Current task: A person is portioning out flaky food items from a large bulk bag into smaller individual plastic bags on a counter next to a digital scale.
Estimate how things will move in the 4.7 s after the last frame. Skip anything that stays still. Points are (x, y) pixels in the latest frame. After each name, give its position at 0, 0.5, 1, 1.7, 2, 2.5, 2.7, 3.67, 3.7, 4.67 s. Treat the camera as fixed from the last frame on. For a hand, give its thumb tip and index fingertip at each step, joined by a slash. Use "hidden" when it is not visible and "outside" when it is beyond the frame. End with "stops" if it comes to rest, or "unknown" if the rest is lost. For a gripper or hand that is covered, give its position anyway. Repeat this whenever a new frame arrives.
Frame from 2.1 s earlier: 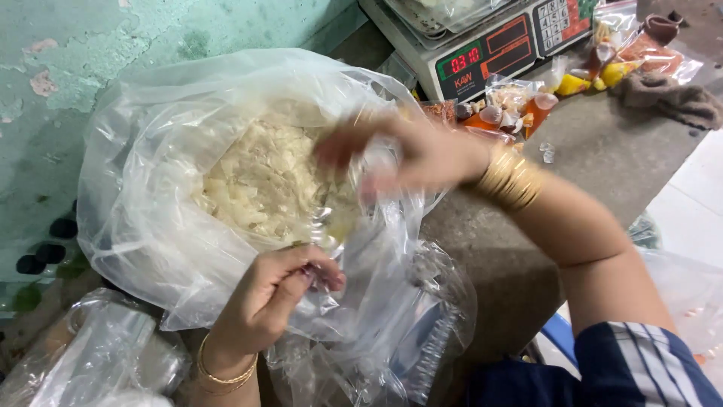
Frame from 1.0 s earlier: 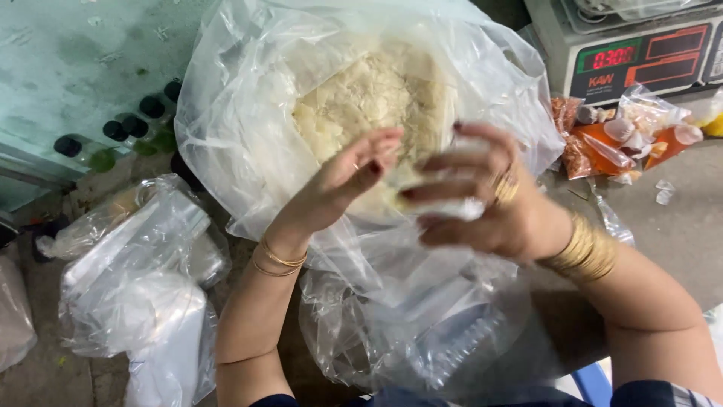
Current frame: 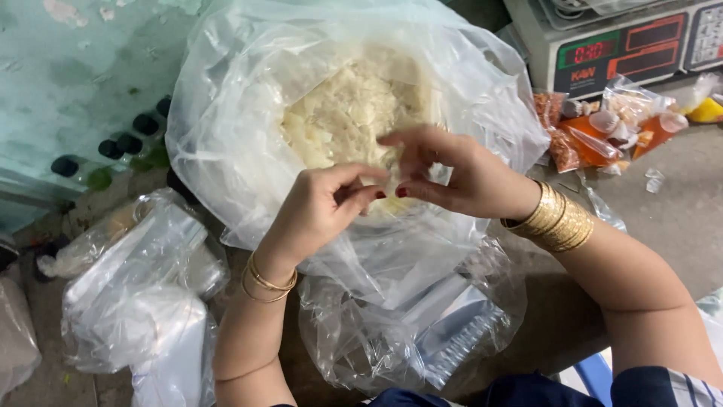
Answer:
small clear plastic bag: (384, 232) (368, 274) (375, 299) (384, 303) (378, 305) (382, 256) (380, 237) (386, 235) (386, 235) (390, 243)
handful of pale rice paper sheets: hidden hidden hidden hidden (404, 89) (407, 85) (396, 117) (396, 174) (396, 174) (393, 227)
left hand: (378, 185)/(378, 179) (348, 292)/(330, 287) (396, 276)/(395, 276) (401, 268)/(397, 266) (397, 273)/(393, 272) (369, 224)/(375, 223) (367, 201)/(374, 194) (352, 205)/(356, 203) (354, 207)/(358, 203) (364, 224)/(368, 222)
right hand: (398, 187)/(390, 159) (395, 169)/(382, 170) (413, 97)/(421, 50) (422, 75)/(417, 58) (430, 120)/(430, 114) (434, 100)/(428, 100) (423, 125)/(412, 127) (420, 169)/(433, 170) (415, 163)/(419, 158) (430, 162)/(403, 177)

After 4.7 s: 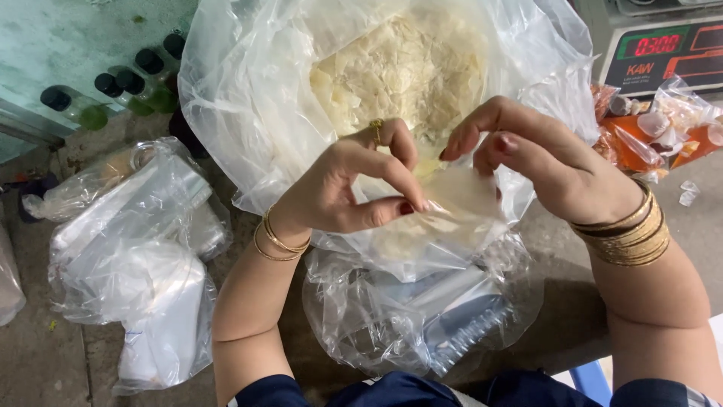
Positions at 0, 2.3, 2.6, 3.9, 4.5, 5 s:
small clear plastic bag: (429, 232) outside outside hidden hidden hidden
small clear plastic bag: hidden hidden (463, 314) (424, 227) (435, 211) (425, 243)
handful of pale rice paper sheets: (435, 215) outside outside hidden hidden hidden
left hand: (412, 209)/(419, 208) (458, 308)/(450, 262) (457, 286)/(446, 285) (428, 201)/(449, 164) (424, 169)/(427, 170) (408, 214)/(393, 216)
right hand: (501, 148)/(458, 160) outside unknown

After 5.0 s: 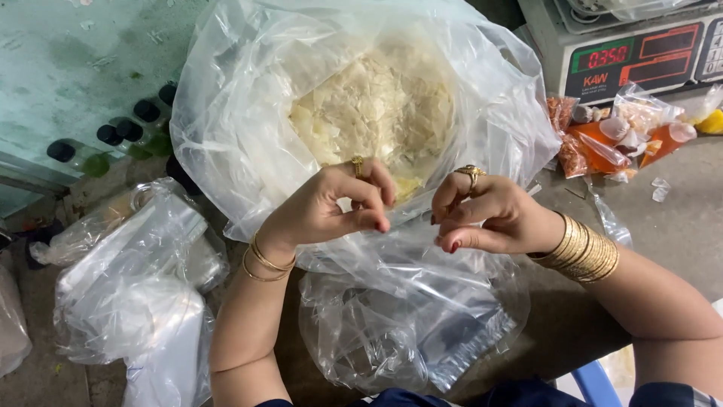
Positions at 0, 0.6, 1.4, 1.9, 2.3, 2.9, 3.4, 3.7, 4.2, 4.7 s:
small clear plastic bag: (409, 254) (405, 308) (400, 282) (413, 318) (411, 320) (413, 321) (410, 319) (411, 322) (412, 324) (415, 334)
left hand: (390, 229)/(378, 232) (401, 259)/(403, 268) (414, 244)/(413, 243) (404, 284)/(402, 286) (406, 282)/(403, 284) (406, 283)/(404, 284) (404, 280)/(402, 283) (406, 282)/(405, 284) (407, 283)/(404, 288) (412, 299)/(409, 300)
right hand: (441, 245)/(441, 245) (422, 135)/(424, 78) (390, 154)/(379, 119) (372, 179)/(376, 123) (354, 155)/(383, 131) (361, 160)/(370, 157) (344, 159)/(356, 140) (350, 193)/(353, 188) (327, 174)/(355, 156) (350, 223)/(330, 207)

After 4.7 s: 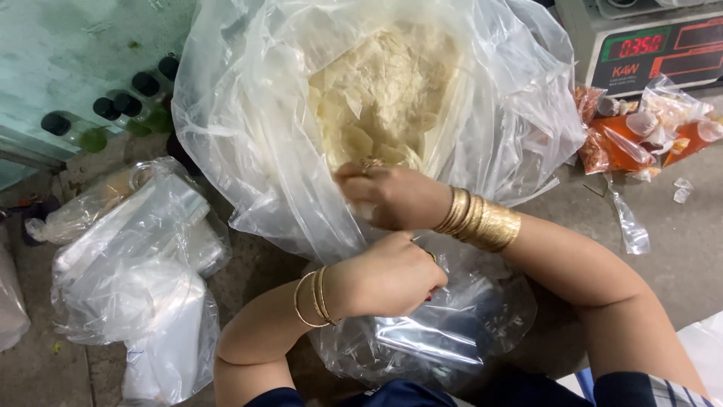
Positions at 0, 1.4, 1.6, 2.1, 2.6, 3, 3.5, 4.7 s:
handful of pale rice paper sheets: hidden hidden hidden hidden hidden (368, 171) (426, 120) (404, 147)
right hand: (364, 211)/(344, 194) (389, 165)/(384, 155) (452, 94)/(453, 85) (385, 179)/(374, 137) (360, 211)/(353, 207) (388, 191)/(390, 174) (462, 85)/(457, 64) (427, 156)/(421, 117)

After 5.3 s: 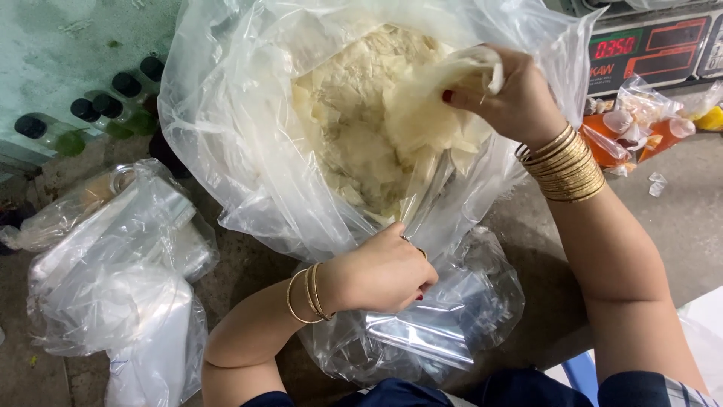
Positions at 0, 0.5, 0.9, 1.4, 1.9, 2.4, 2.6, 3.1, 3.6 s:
small clear plastic bag: (418, 330) (419, 330) (422, 332) (419, 332) (418, 328) (415, 307) (414, 279) (392, 208) (396, 227)
handful of pale rice paper sheets: (435, 99) (443, 101) (431, 118) (430, 118) (431, 119) (407, 127) (415, 110) (414, 114) (419, 168)
left hand: (417, 291)/(407, 300) (417, 290)/(406, 298) (420, 293)/(414, 297) (419, 294)/(411, 300) (419, 290)/(409, 298) (421, 271)/(426, 272) (416, 237)/(423, 241) (395, 162)/(398, 156) (390, 188)/(399, 184)
right hand: (448, 97)/(451, 68) (472, 79)/(463, 52) (465, 111)/(452, 95) (462, 85)/(449, 63) (469, 68)/(480, 96) (429, 153)/(427, 120) (445, 113)/(442, 97) (416, 129)/(432, 162) (436, 158)/(427, 145)

